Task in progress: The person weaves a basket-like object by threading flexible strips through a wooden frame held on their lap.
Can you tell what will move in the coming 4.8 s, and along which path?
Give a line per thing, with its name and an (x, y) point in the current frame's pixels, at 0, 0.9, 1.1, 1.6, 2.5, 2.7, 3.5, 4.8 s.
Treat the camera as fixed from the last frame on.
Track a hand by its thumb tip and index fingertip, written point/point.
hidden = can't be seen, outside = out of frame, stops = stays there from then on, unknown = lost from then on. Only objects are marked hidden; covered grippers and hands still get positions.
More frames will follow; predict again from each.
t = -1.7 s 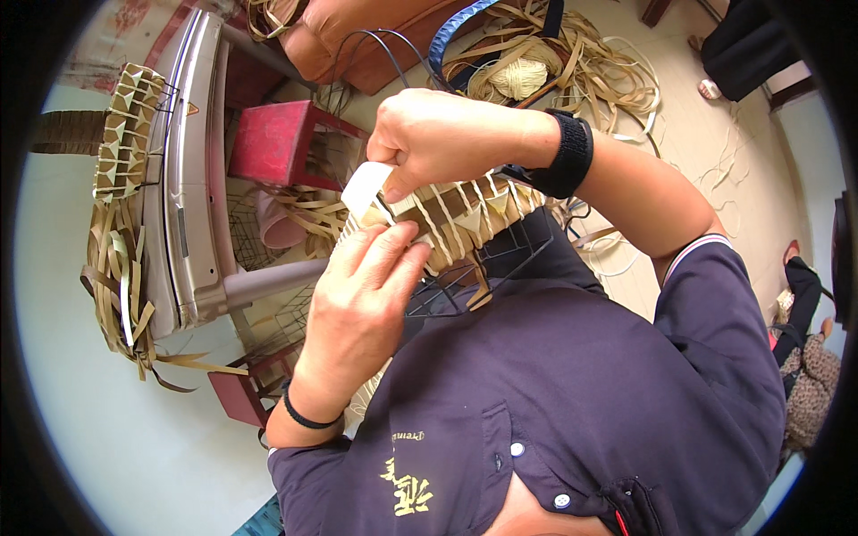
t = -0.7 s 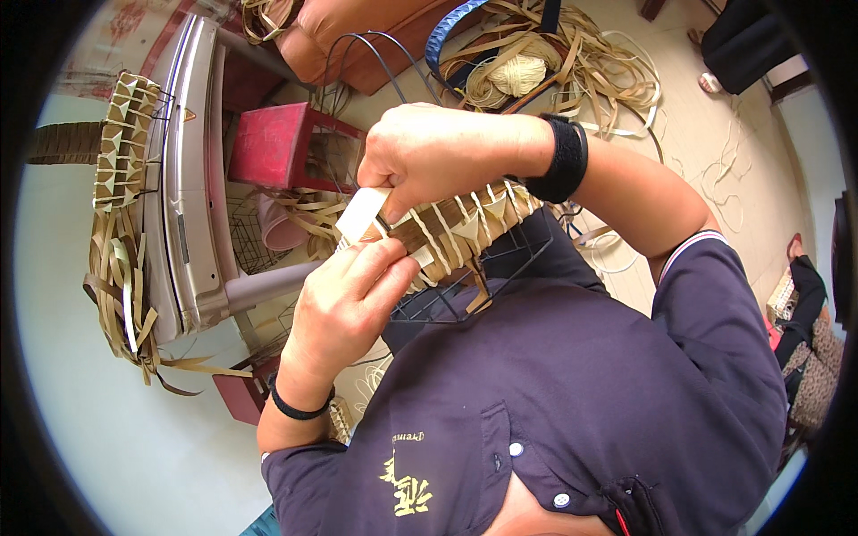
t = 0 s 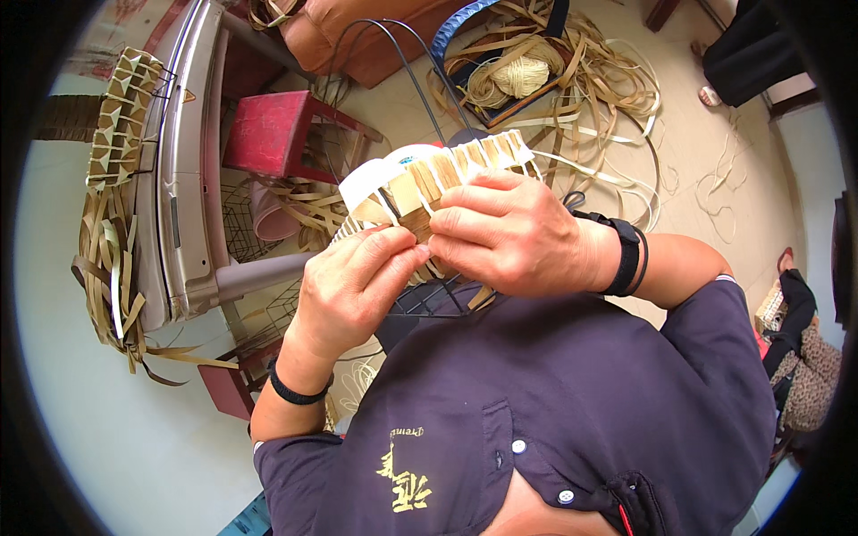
wire-frame basket with tan and cream weave: (436, 204) (415, 210) (421, 220) (424, 223) (419, 207) (422, 206) (453, 211) (463, 210)
cream weaving strip: (369, 181) (364, 174) (371, 174) (371, 175) (369, 193) (431, 260) (451, 275) (462, 284)
left hand: (410, 270)/(417, 249) (404, 260)/(407, 251) (410, 262)/(411, 253) (419, 268)/(412, 253) (438, 271)/(423, 268) (416, 262)/(375, 247) (416, 240)/(403, 208) (420, 215)/(423, 207)
right hand: (455, 259)/(453, 245) (448, 248)/(438, 235) (418, 177)/(412, 157) (405, 178)/(419, 173) (445, 278)/(439, 254) (449, 266)/(451, 258) (488, 341)/(501, 325) (532, 305)/(524, 292)

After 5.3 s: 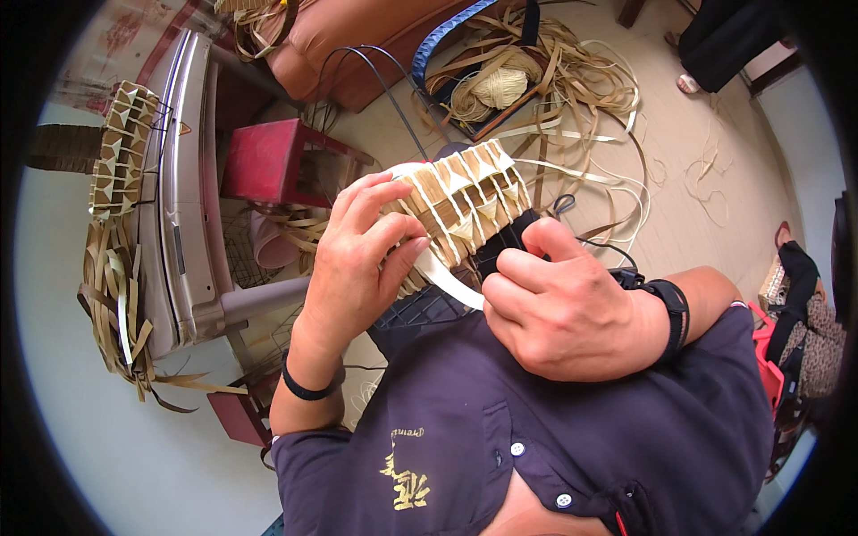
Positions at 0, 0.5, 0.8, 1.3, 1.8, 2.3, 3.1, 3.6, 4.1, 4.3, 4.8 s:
cream weaving strip: (453, 285) (451, 280) (445, 277) (458, 277) (438, 282) (444, 284) (440, 276) (433, 269) (439, 273) stops
left hand: (416, 240)/(415, 228) (414, 239)/(416, 218) (422, 252)/(418, 228) (439, 271)/(437, 275) (404, 220)/(408, 212) (412, 233)/(415, 223) (413, 227)/(415, 220) (400, 224)/(408, 201) (394, 223)/(412, 214) (398, 228)/(419, 217) (399, 236)/(421, 215)
right hand: (513, 325)/(522, 307) (508, 279)/(509, 267) (489, 263)/(473, 248) (504, 293)/(502, 277) (493, 298)/(488, 295) (470, 264)/(462, 271) (466, 255)/(446, 243) (479, 279)/(471, 266) (483, 291)/(486, 280) stops

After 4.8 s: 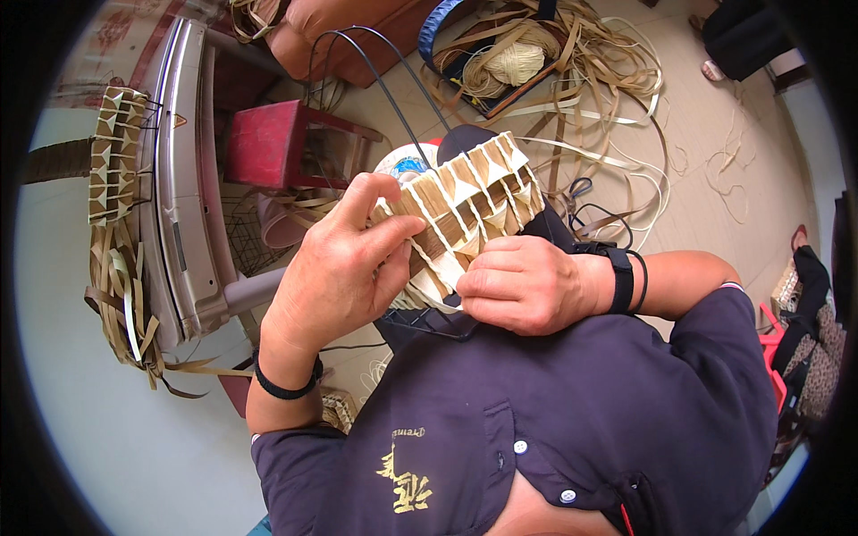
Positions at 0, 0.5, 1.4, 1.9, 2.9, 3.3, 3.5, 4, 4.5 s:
wire-frame basket with tan and cream weave: (449, 217) (448, 214) (447, 212) (439, 215) (445, 246) (452, 251) (450, 252) (457, 237) (456, 240)
cream weaving strip: (436, 288) (432, 286) (432, 282) (442, 280) (444, 276) (442, 280) (440, 280) (444, 274) (450, 276)
left hand: (394, 245)/(417, 223) (388, 242)/(413, 219) (389, 249)/(406, 224) (404, 229)/(411, 219) (404, 238)/(409, 222) (388, 230)/(387, 208) (387, 227)/(385, 208) (422, 263)/(398, 231) (430, 278)/(394, 227)
right hand: (480, 306)/(487, 298) (466, 292)/(479, 289) (465, 274)/(467, 270) (478, 279)/(470, 268) (440, 223)/(429, 216) (405, 226)/(417, 214) (404, 219)/(420, 210) (409, 203)/(402, 182) (418, 227)/(407, 194)

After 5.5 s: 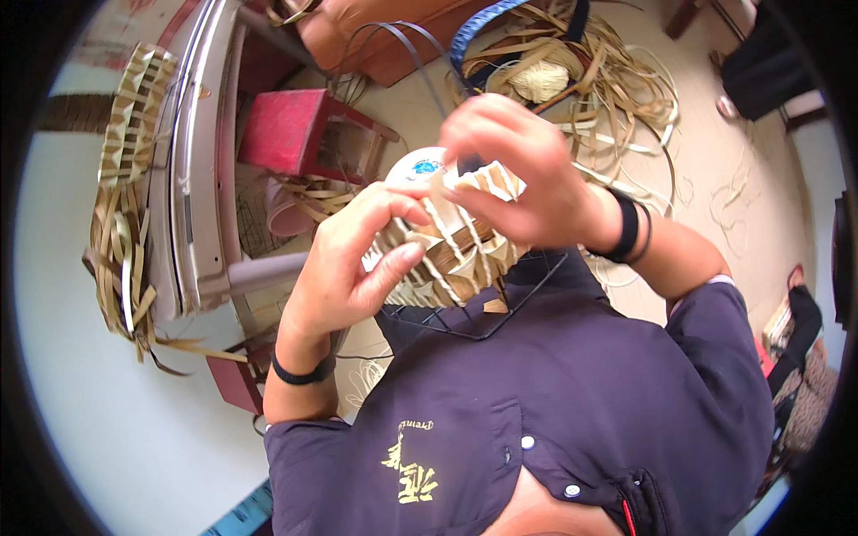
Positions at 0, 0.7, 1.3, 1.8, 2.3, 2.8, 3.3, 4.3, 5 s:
wire-frame basket with tan and cream weave: (453, 239) (449, 225) (456, 224) (481, 234) (482, 236) (470, 245) (464, 275) (469, 249) (451, 280)
cream weaving strip: hidden (439, 249) (432, 220) (426, 197) (439, 205) (442, 202) (441, 202) (439, 202) hidden
left hand: (426, 250)/(418, 217) (437, 254)/(427, 234) (442, 252)/(438, 242) (445, 263)/(438, 244) (459, 276)/(448, 261) (442, 235)/(417, 220) (445, 224)/(430, 222) (447, 216)/(445, 185) (420, 212)/(427, 194)
right hand: (452, 187)/(455, 163) (489, 284)/(478, 276) (493, 283)/(485, 286) (437, 194)/(438, 181) (424, 180)/(429, 172) (458, 188)/(466, 180) (479, 237)/(480, 219) (485, 203)/(474, 186) (456, 237)/(461, 222)

